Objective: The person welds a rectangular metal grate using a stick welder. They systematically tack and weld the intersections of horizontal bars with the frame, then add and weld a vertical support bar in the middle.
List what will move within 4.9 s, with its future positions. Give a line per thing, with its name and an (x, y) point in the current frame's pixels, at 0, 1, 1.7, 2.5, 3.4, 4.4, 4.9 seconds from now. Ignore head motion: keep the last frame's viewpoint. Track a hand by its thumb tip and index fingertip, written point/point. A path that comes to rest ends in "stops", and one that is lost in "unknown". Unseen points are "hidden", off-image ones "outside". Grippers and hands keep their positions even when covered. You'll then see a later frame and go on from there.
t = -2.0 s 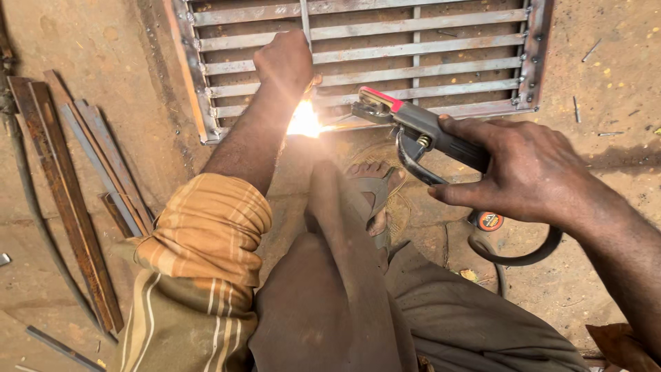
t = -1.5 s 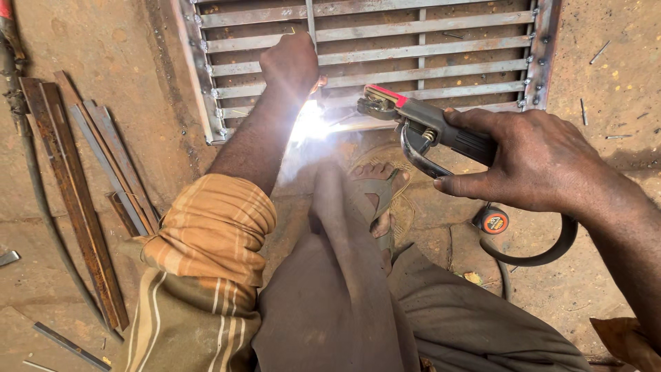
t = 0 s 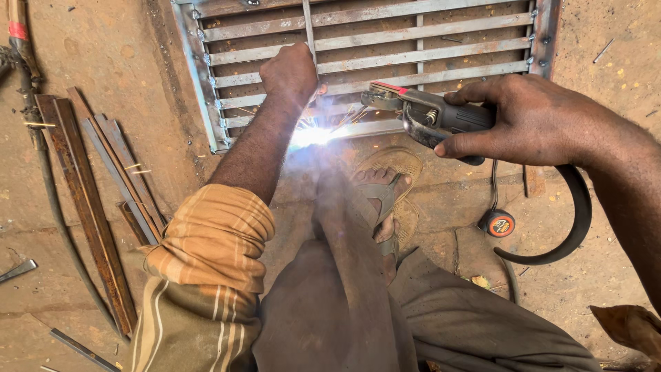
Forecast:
black and red welding electrode holder: (429, 114) (432, 116) (424, 122) (381, 105) (526, 236) (521, 233) (515, 231)
short steel support bar: hidden hidden hidden hidden (238, 195) (401, 41) (400, 50)
left hand: (311, 70)/(304, 66) (302, 63)/(304, 63) (309, 83)/(299, 69) (314, 73)/(296, 82) (238, 205)/(229, 199) (405, 41)/(395, 37) (404, 56)/(389, 9)
right hand: (444, 154)/(466, 101) (439, 152)/(456, 110) (435, 146)/(456, 109) (345, 158)/(401, 83) (523, 261)/(533, 227) (516, 254)/(540, 218) (509, 249)/(533, 214)

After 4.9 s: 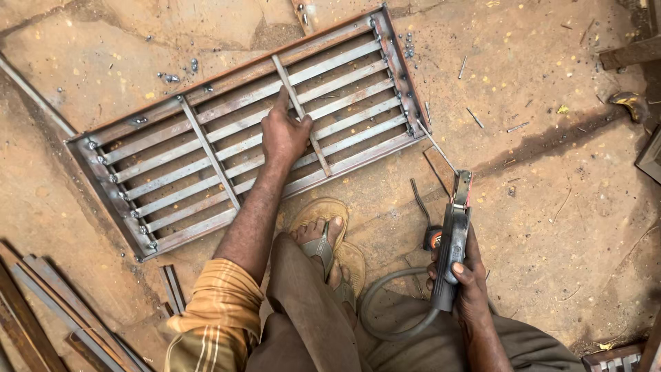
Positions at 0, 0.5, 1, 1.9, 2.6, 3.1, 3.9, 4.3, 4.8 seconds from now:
black and red welding electrode holder: (453, 242) (454, 239) (452, 238) (444, 224) (421, 213) (420, 214) (419, 214) (421, 213) (415, 208)
short steel support bar: (302, 116) (302, 114) (303, 113) (308, 110) (307, 107) (306, 107) (304, 109) (307, 109) (309, 104)
left hand: (306, 120)/(280, 88) (304, 118)/(280, 85) (306, 118)/(281, 85) (319, 134)/(299, 80) (318, 134)/(298, 85) (321, 122)/(287, 88) (315, 122)/(288, 89) (319, 121)/(283, 81) (323, 130)/(297, 75)
right hand: (450, 262)/(467, 220) (452, 261)/(466, 218) (453, 261)/(463, 219) (440, 257)/(456, 203) (415, 251)/(434, 192) (416, 246)/(432, 191) (416, 247)/(430, 192) (417, 245)/(432, 192) (408, 247)/(428, 188)

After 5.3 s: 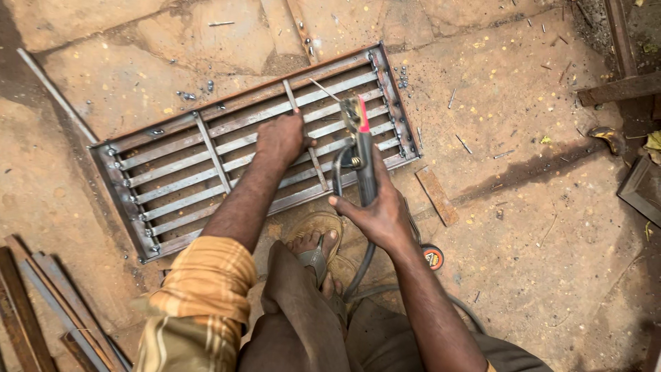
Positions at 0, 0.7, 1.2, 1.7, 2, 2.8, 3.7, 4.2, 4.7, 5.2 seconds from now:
black and red welding electrode holder: (360, 153) (354, 150) (340, 146) (340, 146) (340, 144) (346, 148) (347, 152) (465, 258) (443, 270) (427, 268)
short steel support bar: (306, 135) (309, 133) (310, 135) (310, 136) (309, 134) (314, 134) (316, 141) (317, 145) (308, 145) (307, 144)
left hand: (315, 146)/(296, 131) (315, 146)/(297, 131) (314, 140)/(306, 135) (317, 143)/(310, 132) (311, 130)/(306, 123) (313, 132)/(311, 125) (314, 142)/(309, 124) (317, 151)/(306, 135) (323, 166)/(300, 147) (323, 164)/(305, 151)
right hand: (332, 205)/(381, 145) (330, 203)/(368, 145) (317, 196)/(355, 137) (317, 195)/(353, 134) (320, 195)/(353, 134) (324, 190)/(356, 137) (330, 192)/(363, 138) (474, 287)/(469, 246) (432, 325)/(458, 270) (417, 326)/(445, 265)

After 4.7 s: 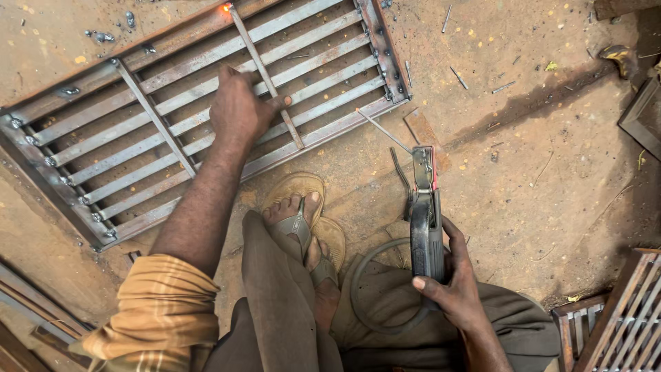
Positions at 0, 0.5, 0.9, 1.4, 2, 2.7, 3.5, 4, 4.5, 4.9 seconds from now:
black and red welding electrode holder: (426, 219) (409, 219) (403, 209) (384, 204) (377, 206) (380, 205) (390, 193) (403, 177) (404, 161) (405, 156)
left hand: (287, 104)/(256, 81) (287, 102)/(263, 85) (293, 103)/(270, 86) (291, 104)/(264, 95) (290, 107)/(266, 94) (294, 103)/(268, 98) (281, 101)/(259, 90) (283, 102)/(260, 93) (289, 104)/(262, 90) (298, 99)/(266, 91)
right hand: (413, 277)/(441, 217) (398, 279)/(429, 214) (392, 271)/(423, 206) (369, 268)/(401, 200) (368, 272)/(397, 203) (370, 267)/(397, 200) (393, 245)/(406, 182) (415, 219)/(414, 160) (421, 200)/(412, 146) (422, 199)/(409, 142)

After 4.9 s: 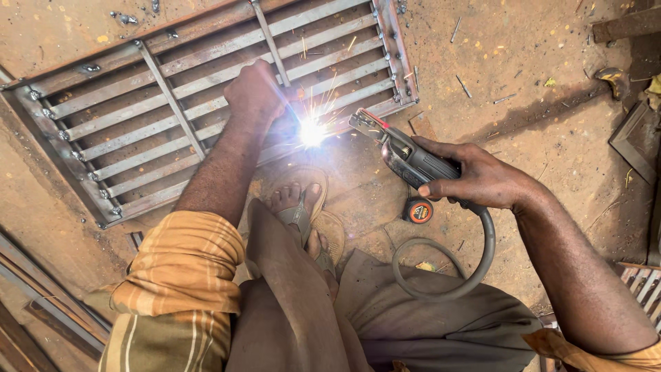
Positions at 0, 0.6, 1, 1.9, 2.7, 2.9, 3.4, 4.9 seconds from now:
black and red welding electrode holder: (409, 155) (402, 154) (419, 177) (264, 154) (264, 139) (267, 138) (266, 140) (276, 133)
short steel support bar: (280, 64) (283, 60) (283, 87) stops
left hand: (302, 93)/(269, 82) (301, 87)/(275, 71) (300, 78)/(281, 73) (283, 273)/(281, 242) (288, 267)/(298, 243) (287, 264)/(299, 241) (283, 269)/(294, 243) (291, 298)/(294, 249)
right hand: (425, 197)/(413, 143) (412, 217)/(415, 140) (422, 214)/(439, 160) (276, 216)/(294, 162) (272, 191)/(286, 145) (277, 192)/(291, 146) (276, 191)/(289, 145) (285, 183)/(303, 141)

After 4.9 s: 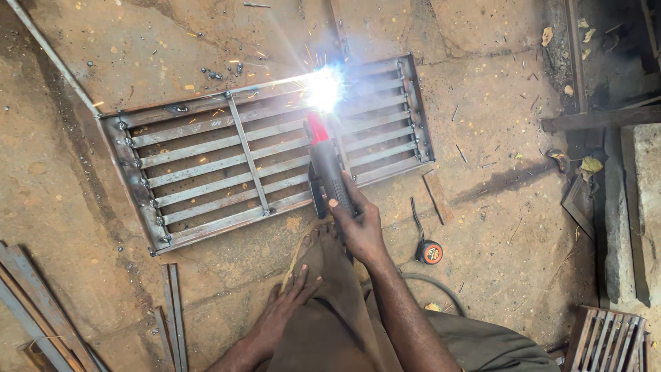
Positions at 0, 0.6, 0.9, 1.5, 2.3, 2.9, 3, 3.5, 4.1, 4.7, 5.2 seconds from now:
black and red welding electrode holder: (326, 165) (331, 202) (333, 201) (335, 201) (338, 204) (339, 198) (341, 198) (341, 230) stops
left hand: (318, 328)/(317, 280) (318, 328)/(323, 277) (313, 329)/(321, 281) (301, 337)/(324, 281) (282, 332)/(321, 281) (295, 329)/(322, 284) (293, 329)/(321, 282) (307, 335)/(317, 284) (298, 327)/(319, 287) (318, 342)/(318, 286) (309, 343)/(317, 286)
right hand: (332, 204)/(345, 173) (340, 249)/(350, 212) (340, 244)/(350, 209) (342, 244)/(352, 210) (344, 243)/(356, 209) (347, 240)/(360, 209) (348, 242)/(360, 210) (356, 277)/(364, 241) (356, 274)/(366, 238) stops

